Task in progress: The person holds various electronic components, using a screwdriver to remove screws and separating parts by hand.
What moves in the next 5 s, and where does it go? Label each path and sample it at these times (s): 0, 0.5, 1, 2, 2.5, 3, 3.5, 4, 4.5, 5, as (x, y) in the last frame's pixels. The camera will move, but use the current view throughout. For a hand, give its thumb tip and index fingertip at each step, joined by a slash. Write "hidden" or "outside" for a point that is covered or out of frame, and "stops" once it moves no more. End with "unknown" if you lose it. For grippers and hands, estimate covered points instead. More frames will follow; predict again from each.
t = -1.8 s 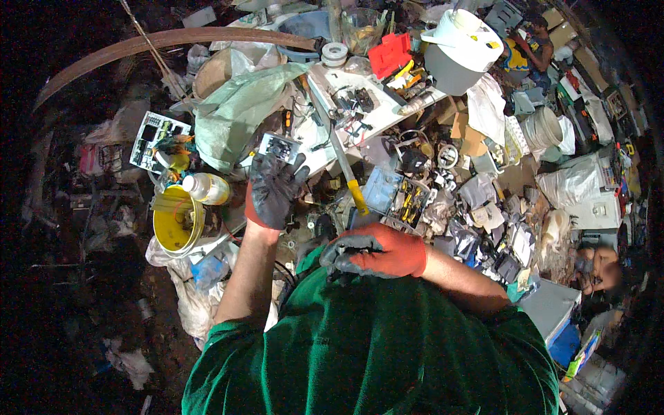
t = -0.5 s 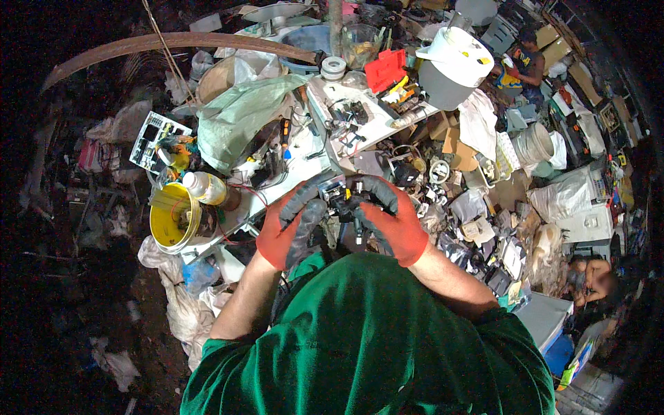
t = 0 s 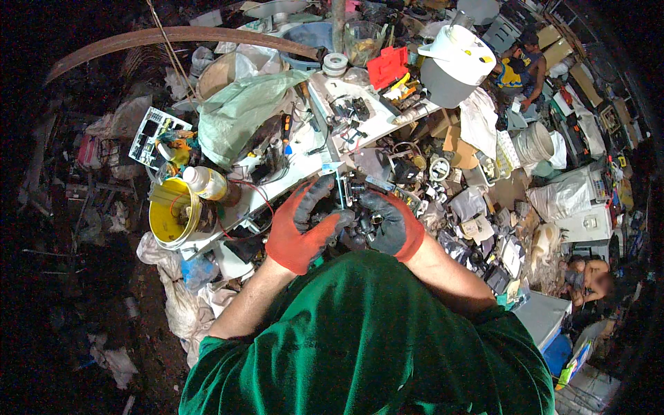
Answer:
metal-plate optical module: (343, 191) (340, 194) (339, 201) (288, 185) (272, 172) (271, 159) (269, 158) (258, 154) (255, 153) (249, 148)
handful of small black electronic parts: (365, 223) (369, 233) (365, 238) (309, 196) (295, 178) (292, 167) (290, 166) (271, 160) (268, 159) (269, 145)
left hand: (338, 220)/(330, 186) (346, 228)/(332, 192) (360, 226)/(325, 168) (278, 186)/(280, 172) (260, 169)/(266, 163) (252, 157)/(264, 154) (251, 155)/(261, 150) (243, 152)/(255, 143) (243, 147)/(257, 137) (230, 145)/(250, 132)
right hand: (373, 200)/(347, 193) (366, 200)/(342, 203) (360, 207)/(342, 211) (306, 181)/(294, 189) (294, 164)/(287, 173) (293, 150)/(282, 160) (291, 148)/(279, 154) (275, 154)/(268, 146) (272, 161)/(268, 141) (270, 151)/(264, 138)

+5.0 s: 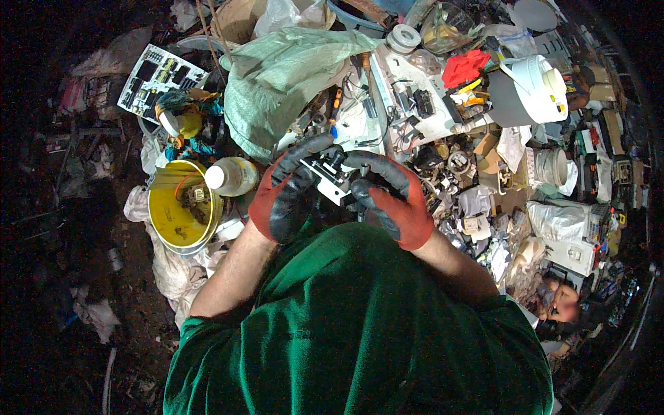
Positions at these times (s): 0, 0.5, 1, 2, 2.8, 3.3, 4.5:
metal-plate optical module: (329, 176) (320, 182) (315, 190) (276, 214) (290, 203) (339, 221) (442, 288)
handful of small black electronic parts: (365, 185) (359, 192) (354, 200) (350, 125) (359, 126) stops
left hand: (304, 170)/(324, 140) (292, 181)/(319, 141) (288, 183)/(317, 145) (264, 187)/(290, 188) (279, 174)/(312, 175) (330, 187)/(370, 191) (448, 291)/(452, 263)
right hand: (365, 195)/(353, 164) (361, 210)/(350, 170) (351, 221)/(340, 184) (342, 132)/(351, 121) (426, 170)/(425, 160) (435, 243)/(432, 240) (419, 277)/(417, 277)

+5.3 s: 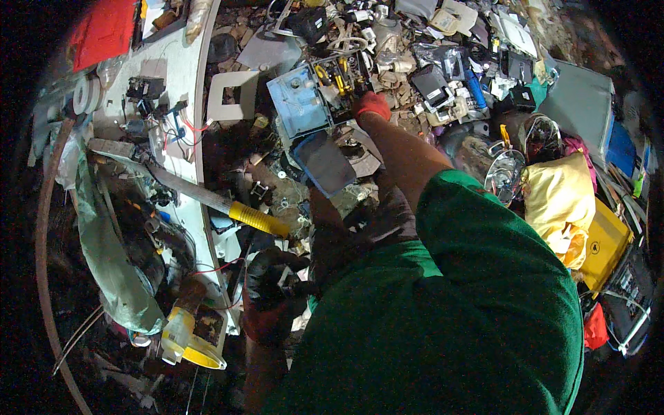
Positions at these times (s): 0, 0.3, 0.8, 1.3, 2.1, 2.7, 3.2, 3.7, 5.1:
metal-plate optical module: (290, 280) (272, 272) (261, 400) outside outside (290, 364) (302, 349) (327, 401) (326, 367)
long screwdriver with black and yellow handle: hidden (364, 87) (408, 257) (425, 405) (433, 397) outside (447, 392) (458, 389) (446, 397)
left hand: (303, 294)/(287, 252) (280, 288)/(262, 245) outside/(240, 365) outside outside (313, 364)/(280, 379) (321, 351)/(294, 368) (349, 396)/(339, 407) (343, 366)/(309, 381)
right hand: (360, 100)/(370, 100) (358, 99)/(369, 95) (454, 280)/(432, 255) (465, 404)/(466, 395) (470, 385)/(481, 395) outside/(457, 414) (487, 396)/(470, 379) (489, 394)/(474, 377) (478, 387)/(454, 409)

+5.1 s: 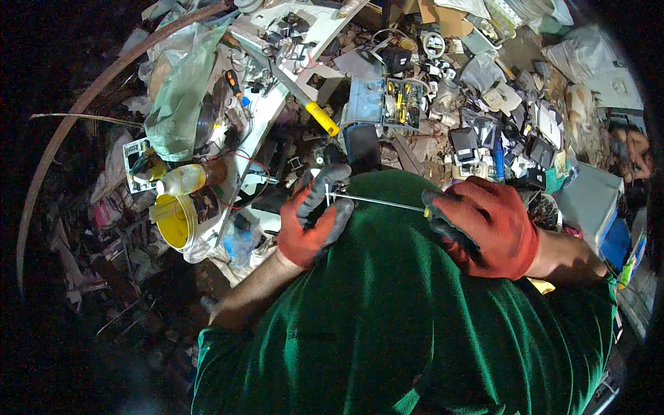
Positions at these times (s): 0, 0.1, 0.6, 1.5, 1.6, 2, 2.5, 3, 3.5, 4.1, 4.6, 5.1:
metal-plate optical module: (325, 189) (323, 190) (324, 190) (292, 172) (295, 172) (293, 167) (279, 156) (310, 156) (332, 152) outside hidden hidden
long screwdriver with black and yellow handle: (427, 212) (426, 212) (425, 207) (417, 197) (415, 198) (416, 192) (416, 176) (396, 150) (375, 119) hidden hidden hidden
left hand: (331, 214)/(309, 184) (332, 216)/(311, 185) (327, 215)/(310, 190) (253, 167)/(291, 126) (256, 167)/(294, 125) (257, 161)/(292, 119) (250, 153)/(280, 112) (281, 146)/(299, 117) (327, 159)/(318, 118) (269, 186)/(267, 172) (244, 121)/(239, 105) (246, 90)/(242, 80)
right hand: (456, 240)/(437, 200) (458, 244)/(437, 207) (449, 236)/(446, 228) (451, 219)/(427, 183) (451, 216)/(426, 184) (450, 213)/(425, 178) (442, 201)/(425, 160) (395, 185)/(392, 145) (374, 149)/(374, 138) outside (430, 161)/(431, 164) (455, 162)/(453, 168)

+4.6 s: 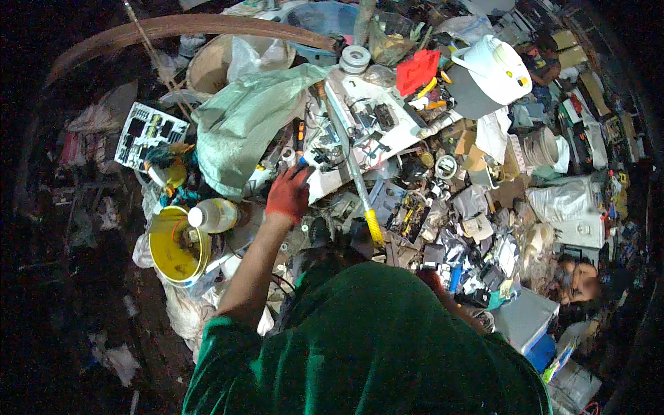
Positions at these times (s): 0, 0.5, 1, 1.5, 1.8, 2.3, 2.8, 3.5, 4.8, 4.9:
long screwdriver with black and yellow handle: hidden hidden (403, 202) (418, 236) (443, 272) (446, 292) (421, 278) (389, 271) (413, 245) (403, 218)
black plastic electronic component: hidden (319, 142) (375, 198) (382, 234) (409, 272) (422, 284) (404, 280) (376, 280) hidden hidden
left hand: (305, 187)/(308, 168) (312, 150)/(312, 137) (361, 184)/(366, 172) (357, 229)/(361, 211) (392, 269)/(394, 254) (408, 295)/(408, 277) (378, 283)/(372, 259) (362, 278)/(358, 257) (235, 206)/(194, 212) (234, 209)/(192, 213)
right hand: (414, 276)/(413, 278) (437, 286)/(434, 289) (389, 221)/(393, 196) (402, 255)/(404, 233) (428, 288)/(427, 276) (435, 304)/(440, 287) (416, 296)/(420, 267) (381, 291)/(388, 258) (415, 244)/(412, 234) (408, 219)/(408, 210)

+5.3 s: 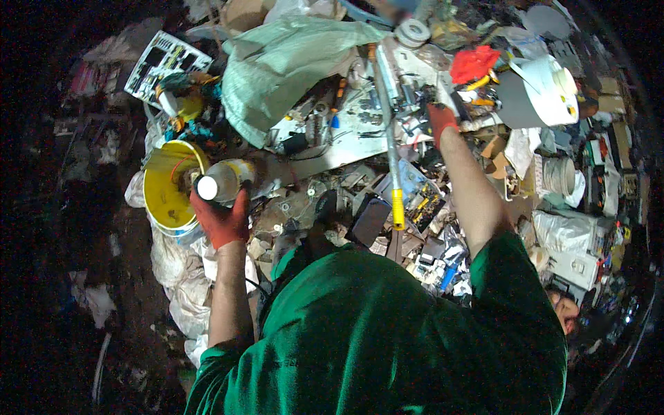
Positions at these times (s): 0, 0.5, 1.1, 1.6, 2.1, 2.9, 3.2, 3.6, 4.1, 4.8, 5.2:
plastic bottle with white cap: (225, 181) (220, 190) (224, 195) (221, 193) (228, 190) (226, 188) (225, 186) (222, 177) (229, 174) hidden hidden
small motor assembly with white gear: hidden hidden (237, 149) (237, 149) (237, 149) (245, 148) (241, 142) (243, 117) (308, 77) (484, 343) (435, 381)
left hand: (240, 197)/(196, 188) (244, 203)/(199, 191) (254, 212)/(208, 199) (253, 208)/(205, 194) (256, 209)/(210, 193) (254, 205)/(203, 190) (249, 201)/(202, 186) (243, 192)/(199, 176) (233, 199)/(183, 179) (472, 272)/(483, 262) (485, 318)/(496, 312)
right hand: (414, 103)/(418, 109) (409, 86)/(417, 81) (262, 148)/(249, 127) (270, 152)/(265, 124) (260, 155)/(266, 126) (255, 160)/(243, 137) (241, 153)/(238, 130) (257, 107)/(253, 108) (354, 59)/(309, 70) (479, 351)/(481, 338) (435, 384)/(432, 383)

